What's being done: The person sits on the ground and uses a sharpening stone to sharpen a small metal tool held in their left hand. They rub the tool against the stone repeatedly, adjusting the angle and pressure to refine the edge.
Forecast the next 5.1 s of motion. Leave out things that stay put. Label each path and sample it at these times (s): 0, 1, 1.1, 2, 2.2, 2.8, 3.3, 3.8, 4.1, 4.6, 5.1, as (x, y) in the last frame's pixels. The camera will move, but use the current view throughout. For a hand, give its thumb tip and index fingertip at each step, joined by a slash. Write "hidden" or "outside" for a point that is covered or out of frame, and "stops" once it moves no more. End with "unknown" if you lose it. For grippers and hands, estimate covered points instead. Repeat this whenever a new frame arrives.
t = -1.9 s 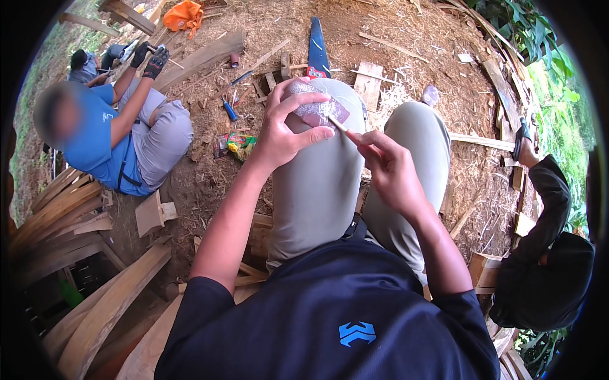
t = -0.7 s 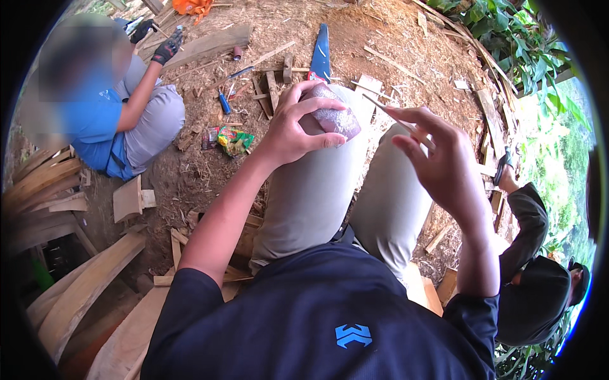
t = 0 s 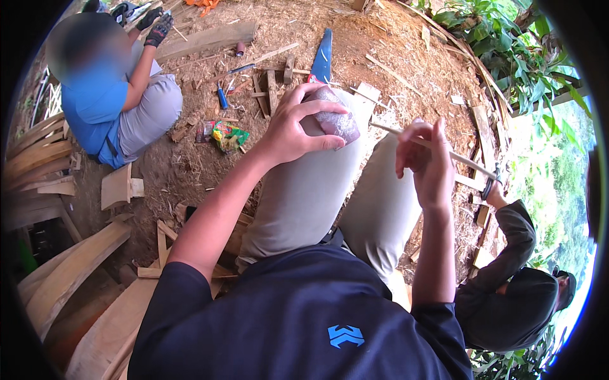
thin pointed bamboo stick: (438, 148) (413, 141) (407, 148) (420, 148) (452, 139) (408, 120) (426, 136) (408, 122) (404, 122) (410, 106) (401, 77)
left hand: (341, 146)/(341, 112) (343, 144)/(346, 111) (342, 144)/(344, 111) (342, 146)/(347, 112) (341, 145)/(346, 111) (333, 127)/(335, 110) (374, 121)/(372, 113) (337, 83)/(334, 79) (337, 90)/(332, 77) (347, 110)/(344, 105) (354, 125)/(345, 128)
right hand: (435, 124)/(404, 140) (352, 121)/(367, 138) (352, 123)/(366, 140) (371, 119)/(382, 141) (419, 98)/(425, 123) (413, 106)/(396, 120) (401, 108)/(391, 119) (403, 111)/(388, 101) (397, 113)/(386, 105) (390, 108)/(382, 96) (389, 87)/(382, 80)

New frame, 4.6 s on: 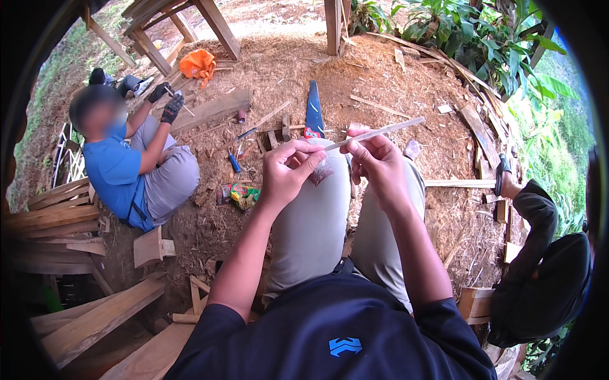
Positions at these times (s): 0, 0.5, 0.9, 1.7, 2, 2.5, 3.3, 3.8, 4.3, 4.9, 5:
thin pointed bamboo stick: (371, 134) (358, 112) (357, 136) (338, 177) (343, 178) (340, 173) (340, 184) (331, 173) (338, 189) (338, 194) (343, 188)
left hand: (322, 153)/(319, 150) (332, 164)/(327, 168) (305, 156)/(301, 154) (323, 178)/(306, 144) (330, 179)/(311, 144) (334, 178)/(311, 141) (329, 186)/(304, 142) (329, 184)/(305, 141) stops
right hand: (352, 142)/(347, 134) (348, 125)/(344, 120) (383, 125)/(391, 113) (357, 197)/(345, 182) (357, 194)/(349, 184) (356, 190)/(345, 181) (353, 201)/(342, 188) (347, 194)/(335, 180) (354, 211)/(339, 191) (354, 207)/(345, 199) (357, 199)/(352, 193)

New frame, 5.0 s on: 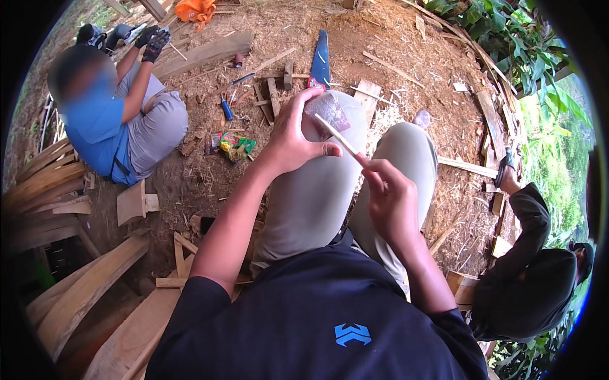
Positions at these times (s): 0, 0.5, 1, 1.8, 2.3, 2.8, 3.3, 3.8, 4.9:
thin pointed bamboo stick: (356, 155) (381, 129) (364, 123) (359, 144) (349, 133) (355, 141) (347, 136) (350, 134) (354, 144)
reddish sandpaper piece: (326, 116) (317, 138) (320, 138) (320, 135) (311, 130) (314, 131) (311, 131) (313, 129) (317, 133)
left hand: (342, 151)/(317, 89) (331, 150)/(319, 106) (331, 151)/(316, 105) (327, 142)/(331, 133) (317, 139)/(320, 133) (321, 140)/(322, 135) (317, 142)/(318, 135) (320, 138)/(321, 132) (323, 140)/(324, 135)
right hand: (371, 170)/(366, 162) (393, 151)/(386, 136) (378, 138)/(373, 127) (365, 160)/(363, 151) (362, 155)/(355, 140) (367, 164)/(359, 149) (359, 163)/(350, 145) (358, 146)/(352, 144) (363, 163)/(353, 138)

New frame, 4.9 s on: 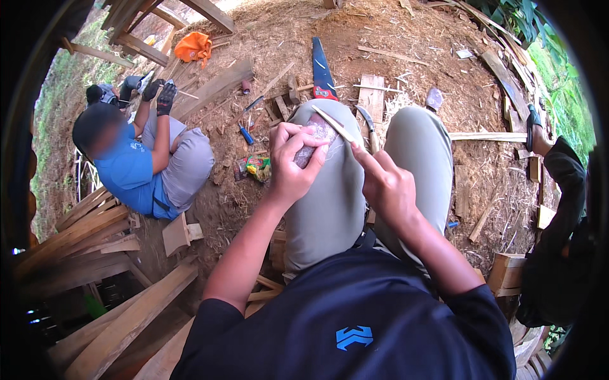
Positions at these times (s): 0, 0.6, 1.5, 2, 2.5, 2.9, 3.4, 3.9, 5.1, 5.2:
thin pointed bamboo stick: (351, 141) (346, 137) (343, 146) (335, 134) (349, 134) (348, 139) (341, 126) (349, 144) (333, 126) (339, 132)
right hand: (366, 158)/(347, 135) (360, 165)/(345, 139) (363, 171)/(343, 146) (353, 152)/(347, 145) (359, 145)/(350, 141) (359, 148)/(352, 147) (363, 159)/(348, 136) (367, 173)/(347, 147) (354, 148)/(339, 130) (356, 152)/(343, 133)

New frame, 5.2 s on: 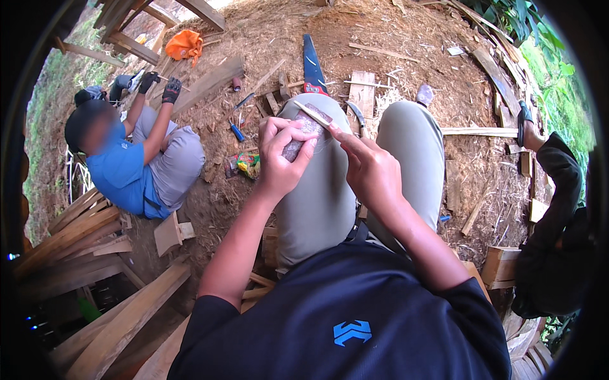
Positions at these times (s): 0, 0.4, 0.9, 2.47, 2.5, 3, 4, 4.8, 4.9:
right hand: (347, 147)/(334, 129) (354, 144)/(339, 125) (356, 154)/(333, 128) (351, 159)/(332, 127) (351, 159)/(331, 126) (348, 156)/(330, 132) (339, 133)/(331, 121) (353, 152)/(333, 128) (349, 156)/(329, 129)

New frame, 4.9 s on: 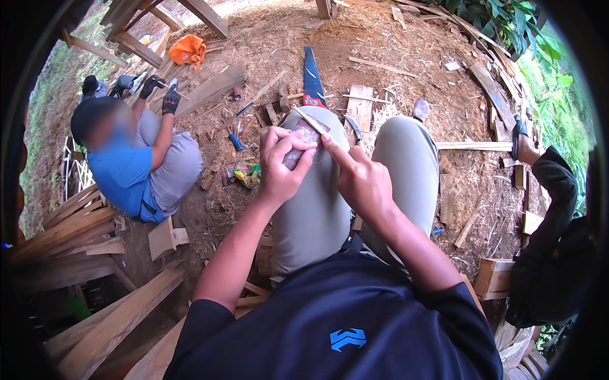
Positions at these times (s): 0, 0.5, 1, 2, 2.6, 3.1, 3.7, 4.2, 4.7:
thin pointed bamboo stick: (325, 135) (331, 133) (330, 132) (331, 138) (334, 141) (328, 134) (330, 136) (330, 129) (369, 122)
right hand: (347, 168)/(328, 141) (349, 163)/(329, 132) (349, 159)/(331, 133) (345, 158)/(332, 139) (348, 163)/(334, 138) (344, 165)/(330, 136) (352, 163)/(333, 139) (349, 163)/(332, 136) (377, 131)/(369, 121)

